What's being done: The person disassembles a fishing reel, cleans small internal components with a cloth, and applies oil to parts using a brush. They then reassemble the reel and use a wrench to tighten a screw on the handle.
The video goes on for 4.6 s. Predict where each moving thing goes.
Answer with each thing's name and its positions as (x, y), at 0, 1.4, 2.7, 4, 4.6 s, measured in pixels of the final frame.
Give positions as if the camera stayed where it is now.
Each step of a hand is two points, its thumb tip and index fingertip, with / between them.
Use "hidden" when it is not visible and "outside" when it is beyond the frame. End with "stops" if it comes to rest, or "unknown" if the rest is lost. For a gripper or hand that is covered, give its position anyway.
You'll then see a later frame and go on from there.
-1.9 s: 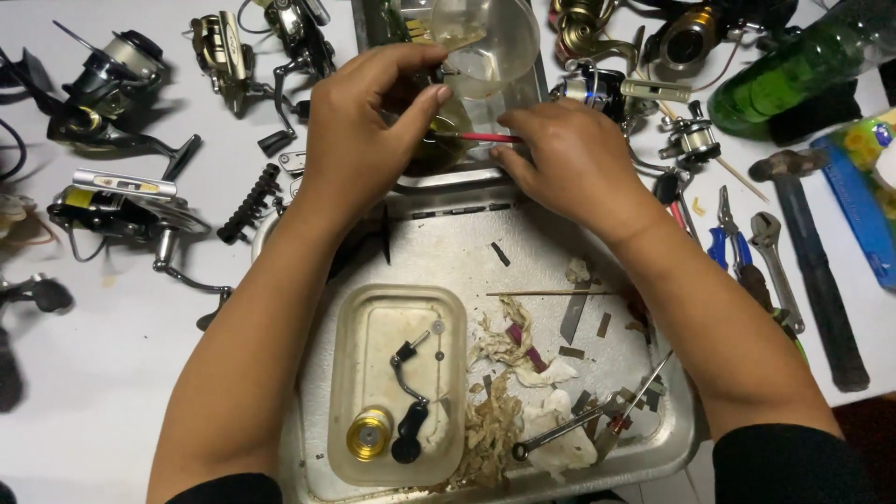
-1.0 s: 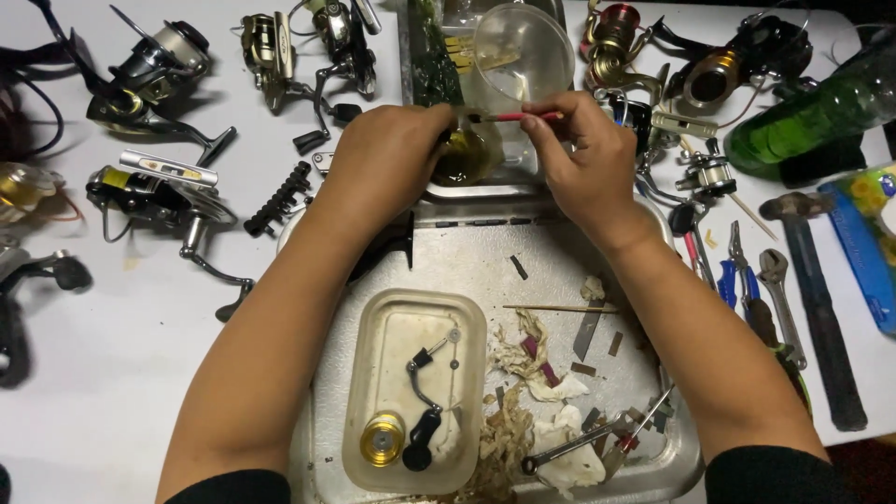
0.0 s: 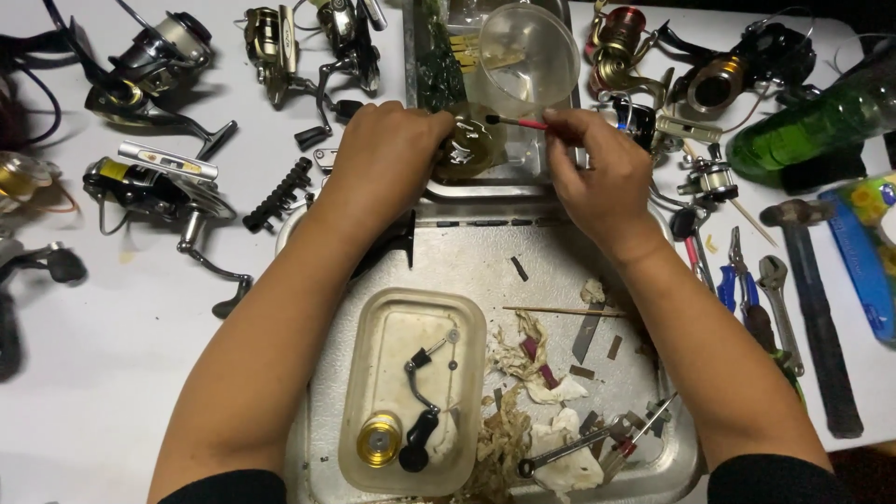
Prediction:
small red-handled brush: (532, 125) (568, 112) (549, 138) (560, 139) (549, 137)
left hand: (424, 149)/(443, 135) (461, 137)/(466, 110) (464, 134)/(466, 108) (476, 136)/(481, 110) (471, 142)/(479, 118)
right hand: (551, 134)/(549, 124) (585, 113)/(587, 104) (541, 144)/(552, 144) (550, 151)/(566, 137) (544, 145)/(550, 136)

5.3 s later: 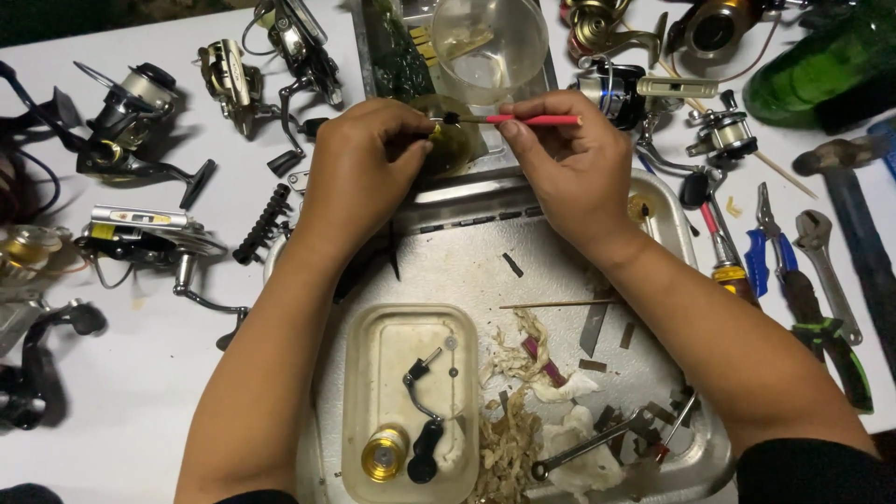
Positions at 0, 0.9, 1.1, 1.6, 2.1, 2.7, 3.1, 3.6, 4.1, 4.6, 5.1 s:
small red-handled brush: (512, 119) (501, 127) (497, 132) (497, 132) (492, 135) (502, 130) (511, 123) (514, 131) (511, 134) (517, 131) (533, 125)
small black screw cap: (434, 132) (432, 127) (432, 129) (425, 129) (427, 129) (423, 127) (422, 124) (418, 122) (421, 120) (421, 100) (433, 110)
left hand: (427, 147)/(433, 129) (431, 149)/(434, 95) (431, 149)/(426, 84) (427, 148)/(424, 78) (428, 150)/(427, 86) (426, 145)/(424, 87) (425, 136)/(417, 79) (417, 137)/(412, 64) (422, 136)/(416, 55) (415, 115)/(410, 67) (425, 123)/(425, 84)
right hand: (505, 125)/(513, 115) (495, 133)/(502, 123) (489, 137)/(497, 131) (489, 139)/(498, 133) (487, 140)/(495, 137) (496, 138)/(506, 136) (509, 131)/(513, 131) (505, 135)/(514, 135) (506, 136)/(516, 139) (509, 136)/(521, 138) (527, 128)/(540, 132)

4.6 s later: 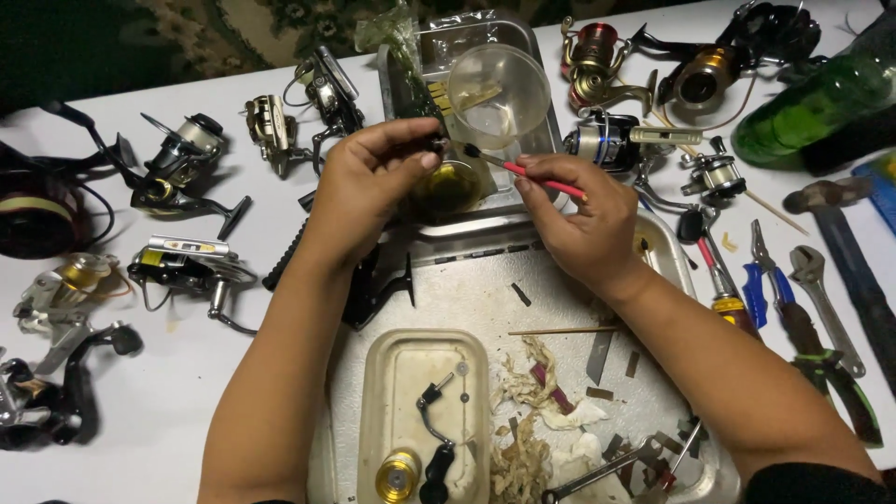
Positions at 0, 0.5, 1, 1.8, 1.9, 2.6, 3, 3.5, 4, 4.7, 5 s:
small red-handled brush: (524, 172) (537, 168) (536, 169) (486, 183) (486, 182) (487, 194) stops
small black screw cap: (440, 146) (450, 154) (448, 151) (429, 141) (434, 145) (460, 179) (499, 259) (524, 318) (501, 333) (537, 244) (535, 246)
small crumpled cloth scrap: hidden hidden hidden hidden hidden (600, 320) (596, 316) (593, 313) (591, 287) (561, 234) (546, 236)
left hand: (435, 158)/(431, 119) (443, 165)/(443, 132) (438, 160)/(443, 133) (431, 153)/(427, 114) (435, 156)/(432, 115) (458, 184)/(471, 160) (500, 267)/(510, 254) (523, 328)/(537, 317) (503, 346)/(512, 333) (534, 256)/(544, 230) (528, 257)/(538, 238)
right hand: (516, 176)/(527, 178) (532, 170)/(543, 173) (530, 174)/(541, 174) (496, 200)/(486, 196) (496, 198)/(484, 196) (540, 193)/(541, 183) (617, 311)/(609, 296) (596, 307)/(591, 296) (599, 280)/(589, 253) (567, 237)/(567, 211) (552, 247)/(547, 235)

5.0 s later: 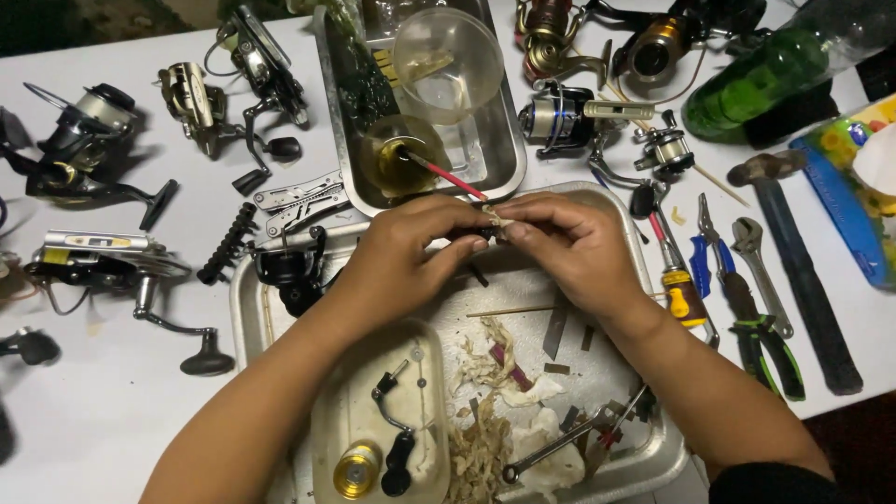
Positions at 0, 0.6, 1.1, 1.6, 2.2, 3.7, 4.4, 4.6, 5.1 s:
small crumpled cloth scrap: (500, 221) (498, 237) (495, 237) (492, 238) hidden (493, 236) (486, 249) stops
left hand: (483, 243)/(493, 223) (484, 249)/(488, 230) (481, 257)/(494, 245) (477, 253)/(484, 233) (485, 263)/(493, 245) (468, 241)/(475, 222) (466, 239)/(477, 271) (472, 240)/(486, 239) (467, 238)/(481, 218)
right hand: (508, 231)/(503, 218) (489, 258)/(492, 256) (493, 247)/(496, 247) (488, 248)/(493, 250) (497, 249)/(506, 241) (501, 238)/(504, 220) (490, 245)/(485, 234) (494, 242)/(491, 235) (500, 237)/(497, 235)

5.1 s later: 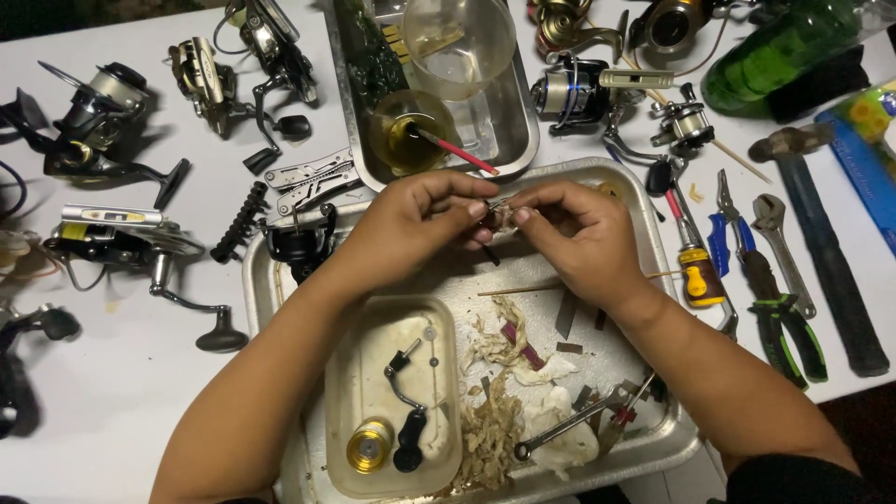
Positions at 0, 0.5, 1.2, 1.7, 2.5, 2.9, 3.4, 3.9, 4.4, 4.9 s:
small crumpled cloth scrap: (504, 217) (499, 230) (505, 224) (516, 235) (511, 214) hidden hidden hidden hidden hidden
left hand: (480, 210)/(494, 192) (482, 216)/(485, 193) (484, 221)/(490, 200) (497, 229)/(508, 206) (482, 214)/(492, 192) (490, 223)/(498, 206) (497, 236)/(510, 220) (485, 239)/(507, 224) (491, 224)/(500, 208) (496, 235)/(507, 217)
right hand: (513, 210)/(510, 207) (508, 215)/(506, 201) (515, 209)/(513, 201) (515, 213)/(516, 209) (505, 214)/(505, 195) (511, 217)/(504, 213) (518, 221)/(506, 219) (521, 208)/(504, 218) (504, 220)/(500, 210) (527, 196)/(518, 208)

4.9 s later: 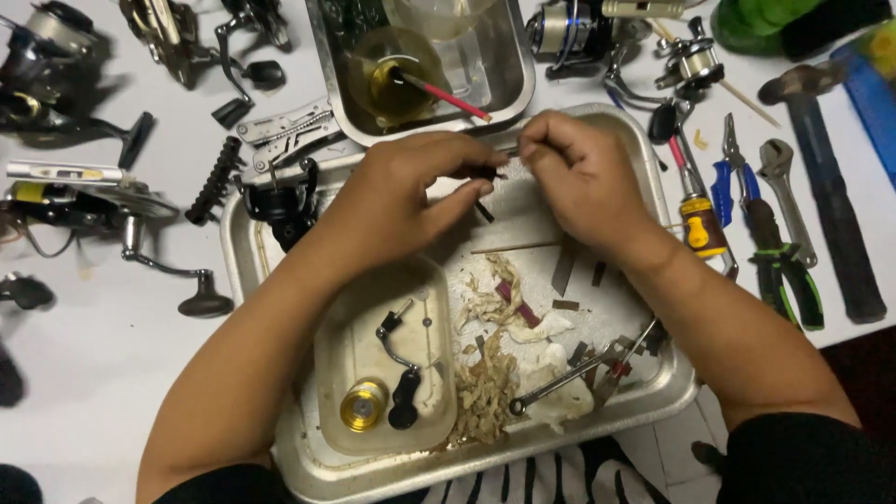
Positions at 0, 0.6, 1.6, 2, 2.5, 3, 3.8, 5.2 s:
small black screw cap: (489, 174) (411, 237) (384, 274) stops
small crumpled cloth scrap: hidden (556, 212) hidden hidden hidden hidden (539, 238) (560, 213)
black spinning reel body: (284, 204) (284, 204) (284, 204) (284, 204) (283, 214) (290, 204) (264, 201) (407, 171)
left hand: (491, 184)/(503, 164) (396, 263)/(413, 237) (234, 221)/(236, 165) (236, 175)/(237, 166) (292, 214)/(212, 182) (319, 210)/(232, 177) (343, 256)/(181, 114) (443, 213)/(434, 140)
right hand: (524, 143)/(514, 157) (563, 215)/(529, 201) (561, 217)/(543, 201) (539, 243)/(513, 239) (514, 227)/(508, 215) (538, 236)/(526, 230) (549, 240)/(534, 220) (707, 163)/(708, 186)

